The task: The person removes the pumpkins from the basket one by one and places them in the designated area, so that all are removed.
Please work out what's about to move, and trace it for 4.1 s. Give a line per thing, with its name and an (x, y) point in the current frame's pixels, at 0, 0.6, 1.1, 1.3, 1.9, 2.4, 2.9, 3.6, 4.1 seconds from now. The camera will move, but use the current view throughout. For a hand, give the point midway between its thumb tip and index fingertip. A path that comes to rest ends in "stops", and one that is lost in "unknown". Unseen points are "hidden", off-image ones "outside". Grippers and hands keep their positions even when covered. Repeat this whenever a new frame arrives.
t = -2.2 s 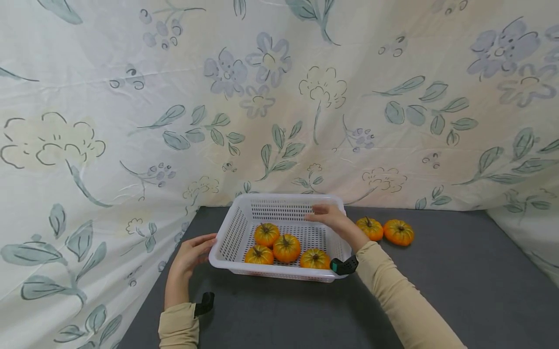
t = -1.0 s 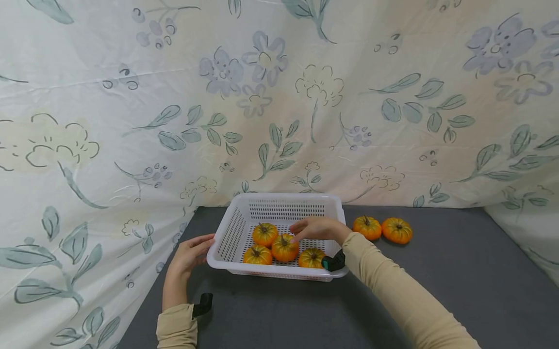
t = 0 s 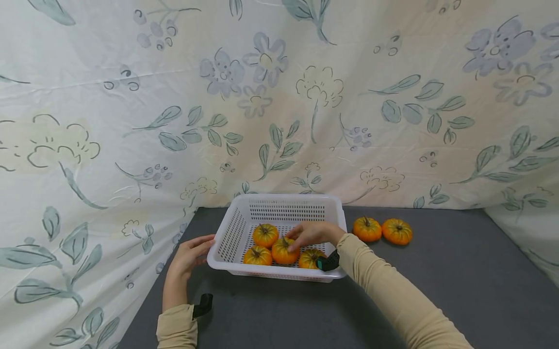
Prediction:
small orange pumpkin: (286, 251) (285, 256) (285, 256) (284, 255) (286, 245) (291, 236) (299, 224) (328, 212) (355, 207)
right hand: (288, 245) (289, 252) (289, 252) (288, 249) (290, 240) (295, 231) (306, 221) (337, 209) (367, 204)

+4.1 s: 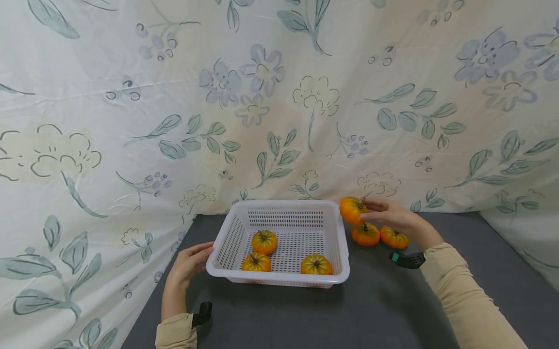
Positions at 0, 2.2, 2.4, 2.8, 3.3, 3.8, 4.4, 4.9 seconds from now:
small orange pumpkin: (353, 210) hidden (422, 231) stops

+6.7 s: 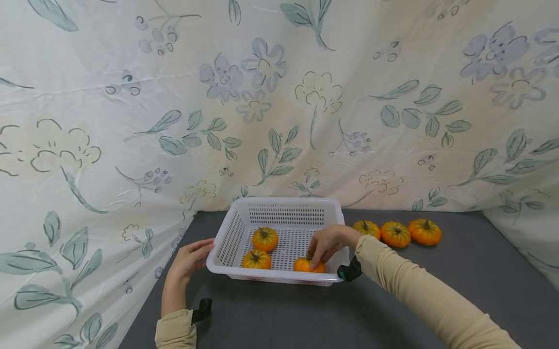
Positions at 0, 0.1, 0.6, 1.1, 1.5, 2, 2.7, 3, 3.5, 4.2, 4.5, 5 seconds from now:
small orange pumpkin: (309, 266) (308, 266) (305, 259) (306, 251) (311, 245) (324, 237) (357, 232) (363, 237) (369, 249) (372, 253) stops
right hand: (309, 264) (308, 263) (306, 256) (309, 247) (316, 240) (331, 232) (365, 228) (371, 234) (375, 246) (380, 252) (380, 251) (380, 240)

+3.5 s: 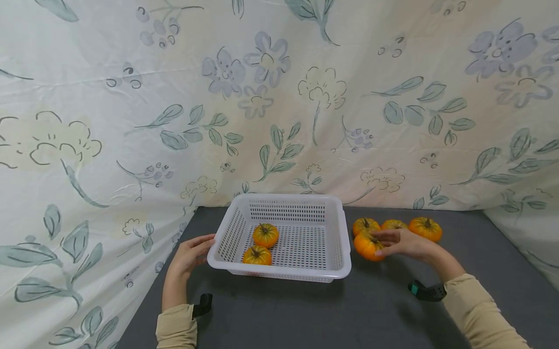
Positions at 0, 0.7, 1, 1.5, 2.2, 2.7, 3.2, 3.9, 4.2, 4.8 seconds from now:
right hand: (376, 243) (381, 250) (381, 248) (381, 238) (365, 214) (340, 210) (319, 210) (296, 214) (289, 219) (269, 233)

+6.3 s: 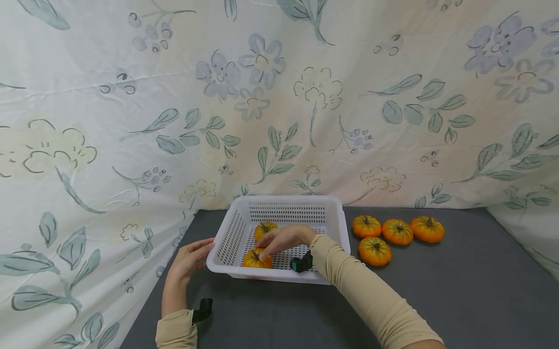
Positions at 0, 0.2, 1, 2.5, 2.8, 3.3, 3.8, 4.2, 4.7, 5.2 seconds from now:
small orange pumpkin: (258, 260) (260, 260) (263, 260) (260, 251) (263, 247) (275, 241) (292, 233) (310, 230) (337, 229) (360, 228)
right hand: (258, 254) (260, 256) (263, 259) (264, 246) (267, 242) (279, 237) (297, 230) (316, 227) (345, 224) (367, 224)

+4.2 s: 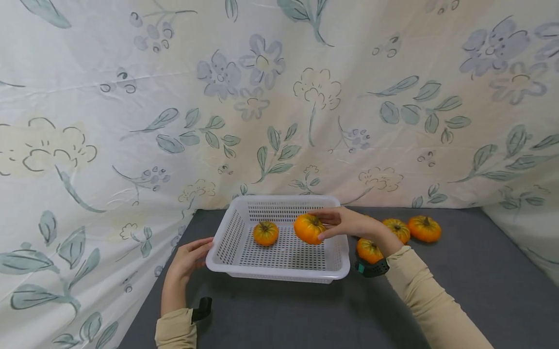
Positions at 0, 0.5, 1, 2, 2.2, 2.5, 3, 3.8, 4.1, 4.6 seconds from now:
small orange pumpkin: (309, 229) (336, 228) (358, 227) (396, 245) (400, 248) (403, 250) stops
right hand: (315, 226) (344, 223) (365, 223) (405, 241) (408, 243) (410, 246) (410, 247) (406, 229) (400, 219) (376, 211)

